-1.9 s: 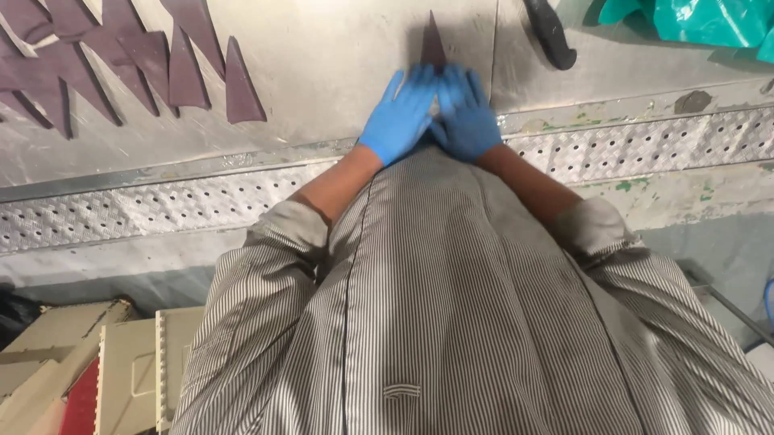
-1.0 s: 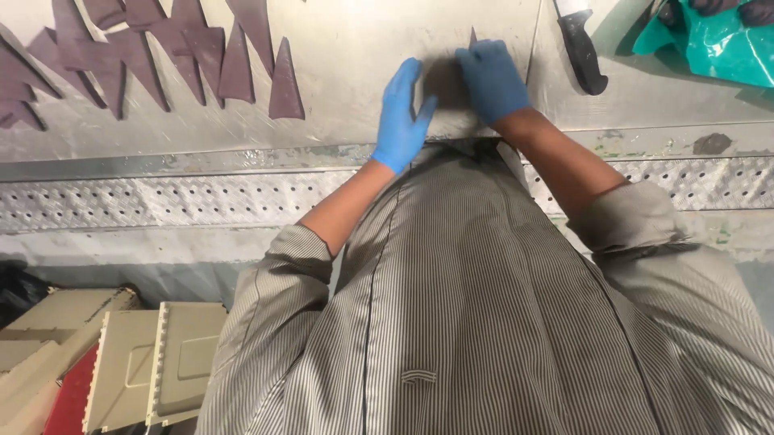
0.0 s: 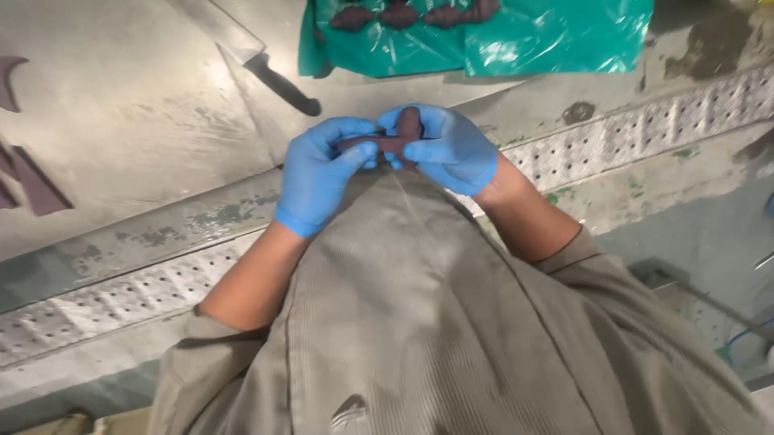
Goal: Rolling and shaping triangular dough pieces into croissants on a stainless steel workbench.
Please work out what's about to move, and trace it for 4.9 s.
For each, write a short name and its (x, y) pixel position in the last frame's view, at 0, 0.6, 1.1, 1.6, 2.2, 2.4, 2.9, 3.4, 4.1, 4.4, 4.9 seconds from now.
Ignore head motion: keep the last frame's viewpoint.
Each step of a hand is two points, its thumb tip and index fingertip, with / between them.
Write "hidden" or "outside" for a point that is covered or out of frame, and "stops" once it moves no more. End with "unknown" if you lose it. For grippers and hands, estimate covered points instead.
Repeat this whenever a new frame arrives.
purple dough piece: (403, 138) outside outside outside outside stops
purple dough piece: (7, 82) (7, 82) (7, 82) (7, 82) (7, 82) (7, 82) (35, 78) (170, 105) (225, 93) (207, 86) (215, 97)
left hand: (363, 150)/(365, 131) (477, 87)/(480, 73) (480, 35)/(470, 4) (476, 6)/outside (385, 7)/outside (144, 35)/(105, 20) (42, 97)/(11, 90) (163, 118)/(162, 111) (268, 171)/(259, 130) (250, 146)/(249, 120) (223, 126)/(218, 126)
right hand: (407, 151)/(407, 147) (523, 87)/(505, 70) (532, 13)/(520, 12) (515, 4)/outside (524, 20)/outside (453, 44)/outside (176, 33)/(162, 23) (146, 76)/(148, 90) (213, 81)/(228, 90) (230, 58)/(245, 59) (247, 120)/(230, 113)

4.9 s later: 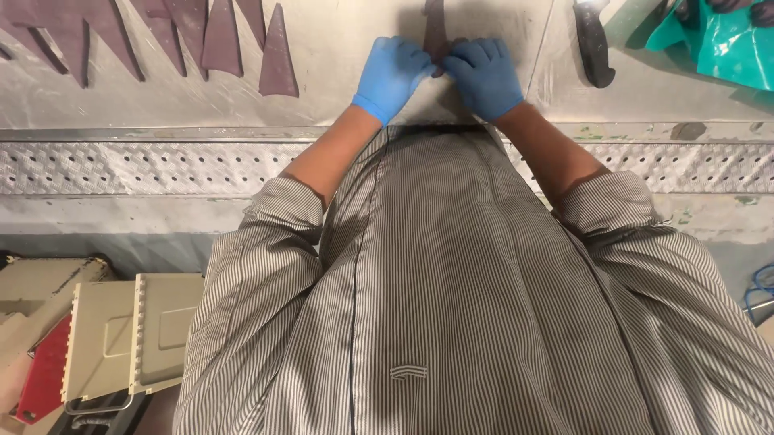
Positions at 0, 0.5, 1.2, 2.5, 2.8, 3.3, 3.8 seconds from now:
purple dough piece: (435, 36) (431, 28) (412, 50) outside outside outside outside
left hand: (431, 72)/(425, 69) (424, 80)/(419, 32) (397, 60)/(394, 28) (746, 171)/(751, 149) (747, 168)/(752, 150) (758, 162)/(767, 149) (733, 167)/(758, 126)
right hand: (455, 74)/(447, 62) (426, 97)/(436, 53) (414, 34)/(403, 45) outside outside outside outside

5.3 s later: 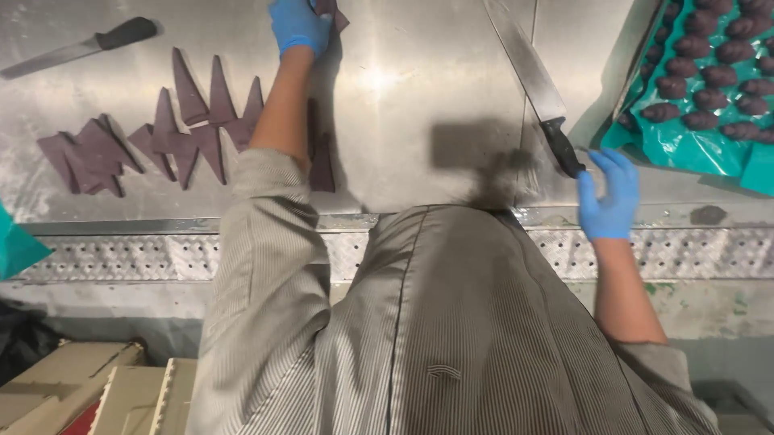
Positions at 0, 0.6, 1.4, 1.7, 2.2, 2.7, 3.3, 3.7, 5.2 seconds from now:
purple dough piece: (329, 12) (440, 110) (453, 155) (468, 161) (471, 158) (454, 113) (457, 138) (457, 139) (422, 161)
left hand: (327, 17)/(312, 9) (438, 135)/(439, 111) (432, 135)/(463, 143) (459, 167)/(466, 159) (474, 189)/(463, 152) (473, 201)/(482, 156) (448, 171)/(450, 167) (446, 169)/(446, 163) (405, 170)/(404, 151)
right hand: (583, 175)/(594, 159) (441, 145)/(450, 106) (468, 171)/(463, 149) (477, 135)/(458, 149) (457, 136)/(451, 142) (455, 59)/(461, 67) (470, 169)/(464, 159) (474, 175)/(466, 162) (425, 159)/(414, 150)

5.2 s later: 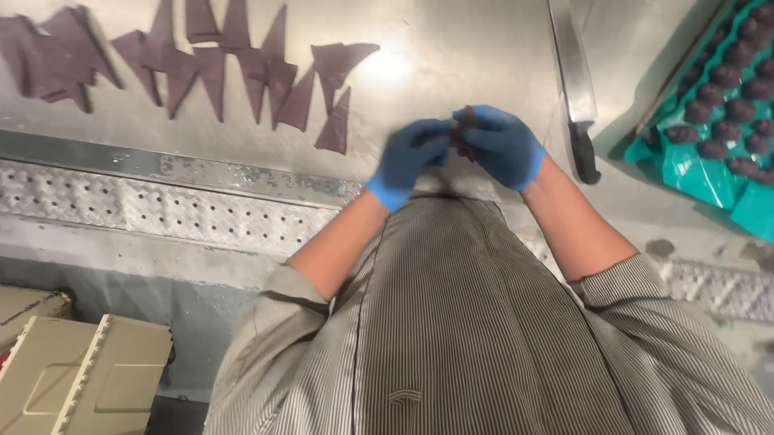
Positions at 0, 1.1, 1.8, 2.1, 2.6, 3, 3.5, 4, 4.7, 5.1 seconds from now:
purple dough piece: (464, 133) outside outside hidden hidden hidden hidden hidden hidden hidden
purple dough piece: (335, 126) (335, 126) (335, 126) (335, 126) (335, 126) (325, 104) (438, 113) (495, 134) (480, 119) (477, 116)
left hand: (444, 141)/(443, 120) (743, 175)/(747, 165) (697, 139)/(686, 130) (662, 125)/(653, 118) (292, 92)/(271, 83) (337, 110)/(328, 101) (429, 137)/(434, 118) (407, 87)/(416, 87) (451, 134)/(455, 115) (461, 135)/(462, 130)
right hand: (471, 131)/(460, 120) outside outside outside (721, 91)/(741, 65) (459, 135)/(459, 117) (451, 147)/(448, 131) (518, 144)/(509, 139) (480, 164)/(477, 156) (482, 145)/(482, 135)

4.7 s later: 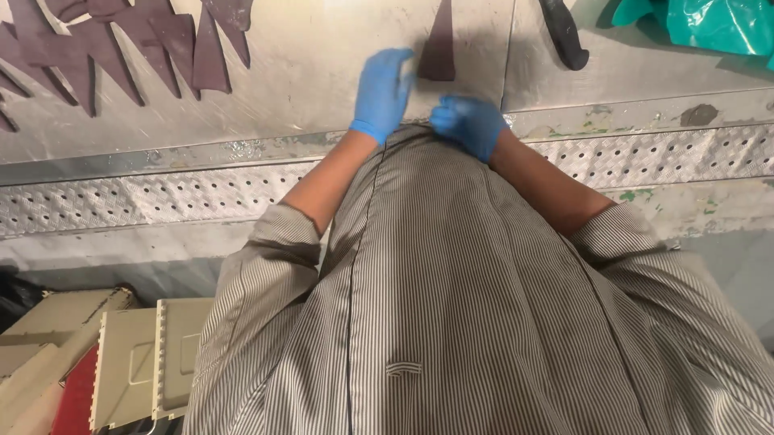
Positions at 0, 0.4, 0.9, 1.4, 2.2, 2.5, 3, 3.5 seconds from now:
purple dough piece: (438, 51) (436, 47) (433, 30) (434, 20) (416, 130) (455, 167) (582, 173) (698, 159)
left hand: (409, 76)/(407, 53) (424, 73)/(423, 68) (421, 97)/(423, 52) (388, 62)/(376, 13) (388, 138)/(394, 107) (406, 181)/(422, 148) (514, 174)/(523, 148) (617, 166)/(626, 144)
right hand: (446, 106)/(442, 97) (449, 81)/(445, 70) (420, 101)/(432, 62) (419, 89)/(419, 46) (439, 127)/(424, 105) (475, 161)/(461, 127) (589, 176)/(590, 152) (721, 161)/(692, 137)

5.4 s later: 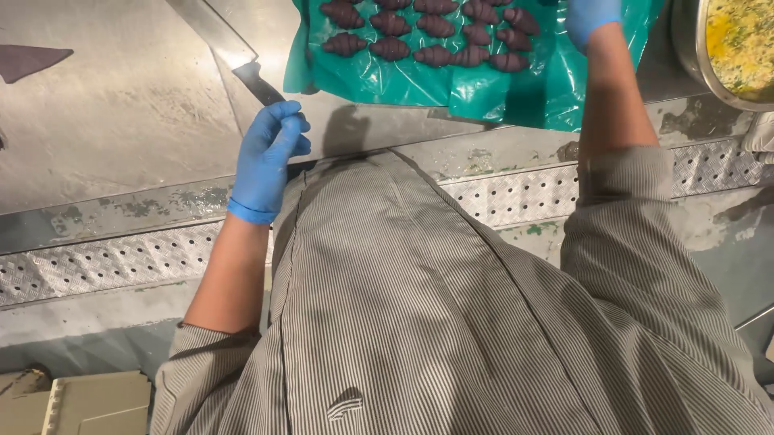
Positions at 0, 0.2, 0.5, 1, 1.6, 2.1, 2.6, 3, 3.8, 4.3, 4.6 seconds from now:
purple dough piece: (27, 60) (27, 60) (27, 60) (55, 80) (68, 137) (138, 148) (144, 144) (141, 150) (106, 133) (39, 186) (63, 215)
left hand: (294, 121)/(298, 110) (294, 119)/(302, 108) (224, 110)/(226, 97) (37, 83)/(26, 67) (92, 136)/(98, 124) (199, 207)/(192, 172) (204, 224)/(210, 187) (168, 175)/(159, 164) (120, 191)/(82, 157) (67, 184)/(72, 152) (65, 217)/(79, 189)

